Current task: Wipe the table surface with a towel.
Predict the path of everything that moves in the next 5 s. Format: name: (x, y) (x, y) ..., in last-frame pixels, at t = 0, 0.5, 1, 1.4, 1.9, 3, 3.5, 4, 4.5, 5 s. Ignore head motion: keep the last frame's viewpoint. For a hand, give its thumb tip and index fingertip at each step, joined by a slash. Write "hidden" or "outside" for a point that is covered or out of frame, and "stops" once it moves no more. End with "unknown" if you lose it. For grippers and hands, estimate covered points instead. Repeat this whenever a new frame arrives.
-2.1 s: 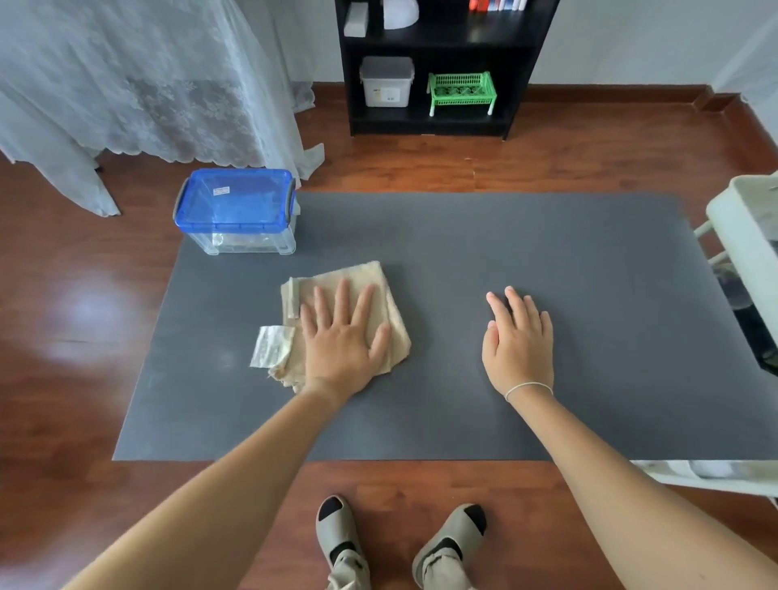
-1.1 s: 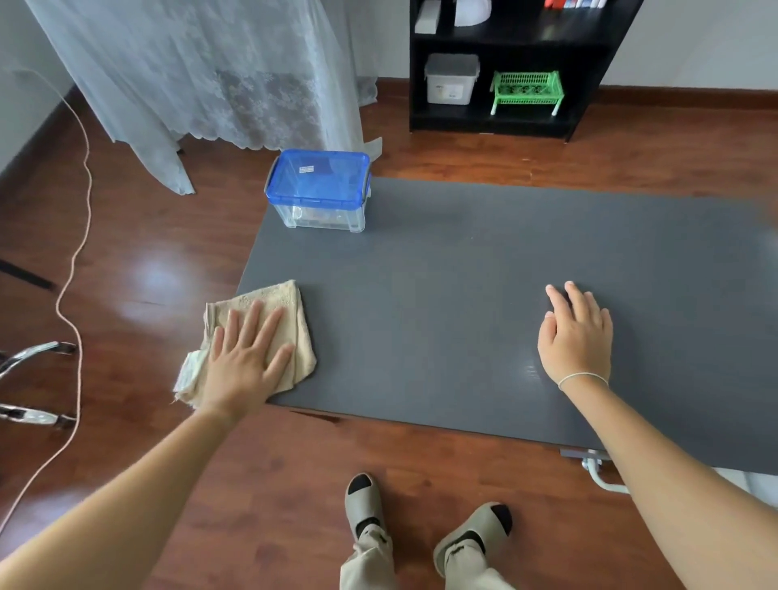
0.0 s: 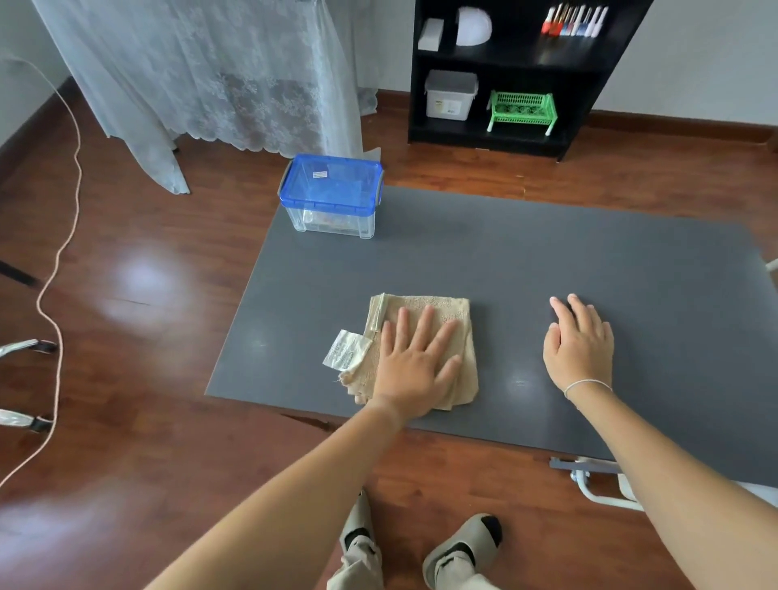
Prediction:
beige towel: (415, 350) (415, 352) (456, 291) (503, 231) (450, 222) (464, 342) (587, 374) (747, 417) (712, 406) (510, 363)
left hand: (456, 357)/(451, 319) (300, 315)/(303, 289) (309, 314)/(310, 287) (310, 313)/(311, 286) (309, 313)/(310, 284) (306, 315)/(309, 285) (328, 312)/(334, 285) (414, 331)/(416, 301) (419, 330)/(416, 301) (413, 325)/(417, 298)
right hand: (561, 329)/(560, 306) (367, 350)/(376, 313) (418, 294)/(423, 264) (468, 223)/(476, 204) (417, 221)/(415, 199) (429, 338)/(434, 299) (547, 345)/(570, 325) (710, 380)/(727, 361) (665, 398)/(660, 358) (475, 362)/(468, 324)

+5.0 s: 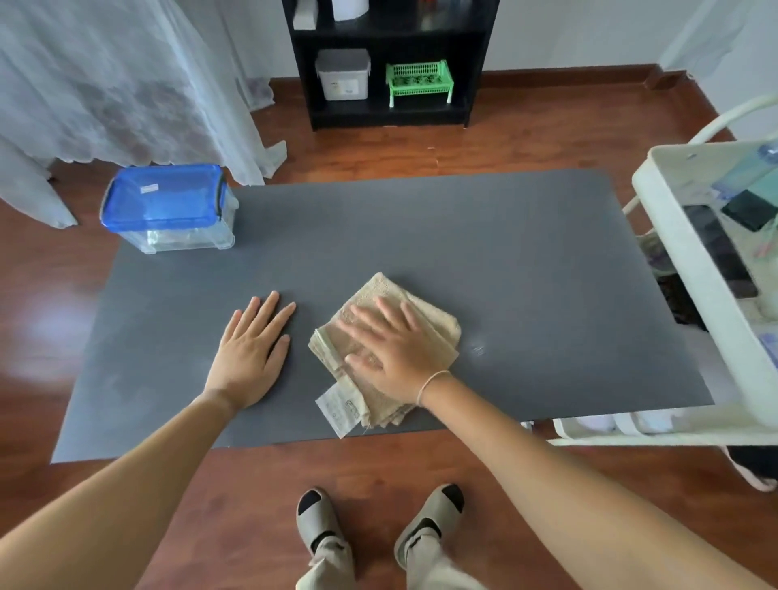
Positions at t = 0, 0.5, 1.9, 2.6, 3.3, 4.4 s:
beige towel: (384, 350) (384, 348) (119, 392) (267, 362) (239, 349) (630, 321)
left hand: (284, 333)/(287, 302) (415, 353)/(406, 309) (156, 379)/(143, 341) (168, 347)/(173, 317) (130, 369)/(131, 336) (308, 331)/(307, 300)
right hand: (348, 357)/(338, 320) (490, 311)/(493, 286) (372, 348)/(377, 314) (320, 339)/(317, 311) (199, 374)/(192, 334) (592, 296)/(608, 275)

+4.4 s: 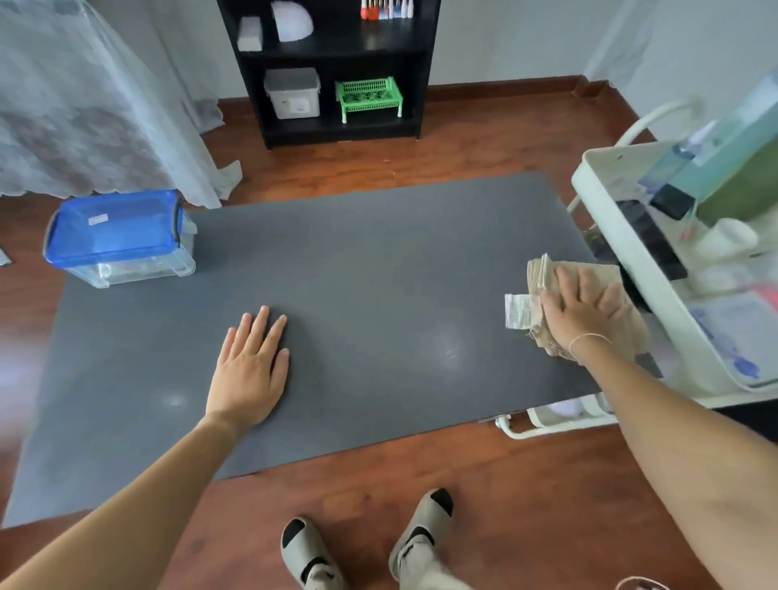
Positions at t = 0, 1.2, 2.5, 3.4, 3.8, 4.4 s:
beige towel: (583, 309) (368, 246) (318, 378) (62, 359) (99, 422) (330, 332)
left hand: (282, 351)/(278, 320) (281, 346)/(279, 315) (260, 366)/(244, 374) (4, 418)/outside (51, 424)/(70, 403) (118, 399)/(133, 377)
right hand: (548, 289)/(560, 268) (336, 258)/(330, 232) (337, 342)/(347, 341) (174, 361)/(150, 358) (113, 408)/(107, 381) (318, 348)/(320, 309)

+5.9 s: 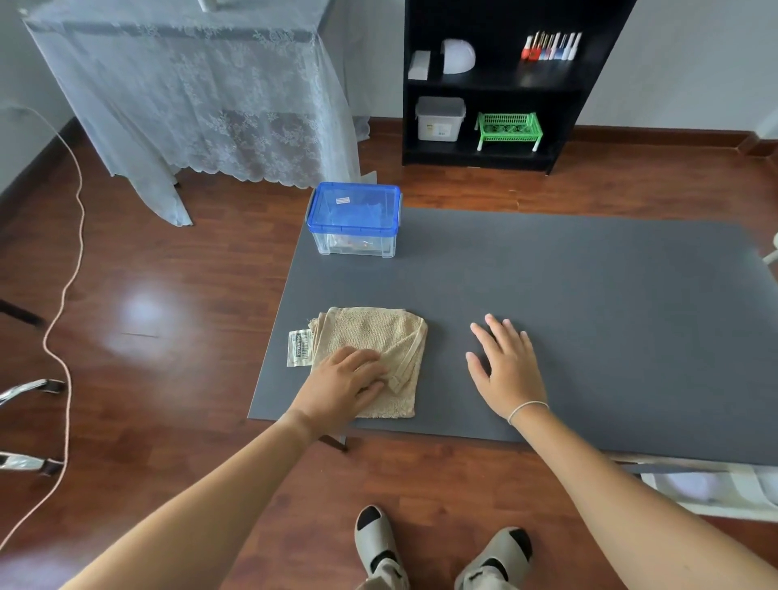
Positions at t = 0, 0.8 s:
left hand: (382, 382)/(383, 373) (393, 368)/(390, 330)

